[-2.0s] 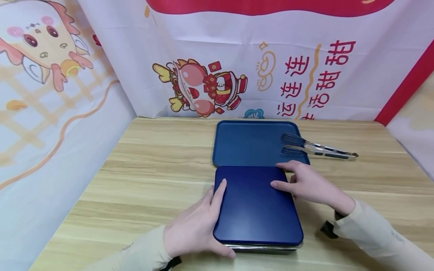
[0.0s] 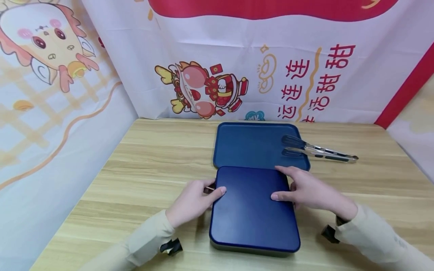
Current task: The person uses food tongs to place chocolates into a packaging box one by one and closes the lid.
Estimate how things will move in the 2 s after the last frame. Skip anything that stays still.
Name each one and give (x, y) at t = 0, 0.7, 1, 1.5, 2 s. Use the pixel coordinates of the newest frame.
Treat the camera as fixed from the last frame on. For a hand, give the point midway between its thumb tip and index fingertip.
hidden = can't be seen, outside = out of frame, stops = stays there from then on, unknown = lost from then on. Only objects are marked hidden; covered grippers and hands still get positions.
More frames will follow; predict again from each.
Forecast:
left hand: (221, 185) (221, 168) (221, 167) (226, 202) (225, 204)
right hand: (270, 180) (262, 187) (263, 201) (268, 203) (270, 207)

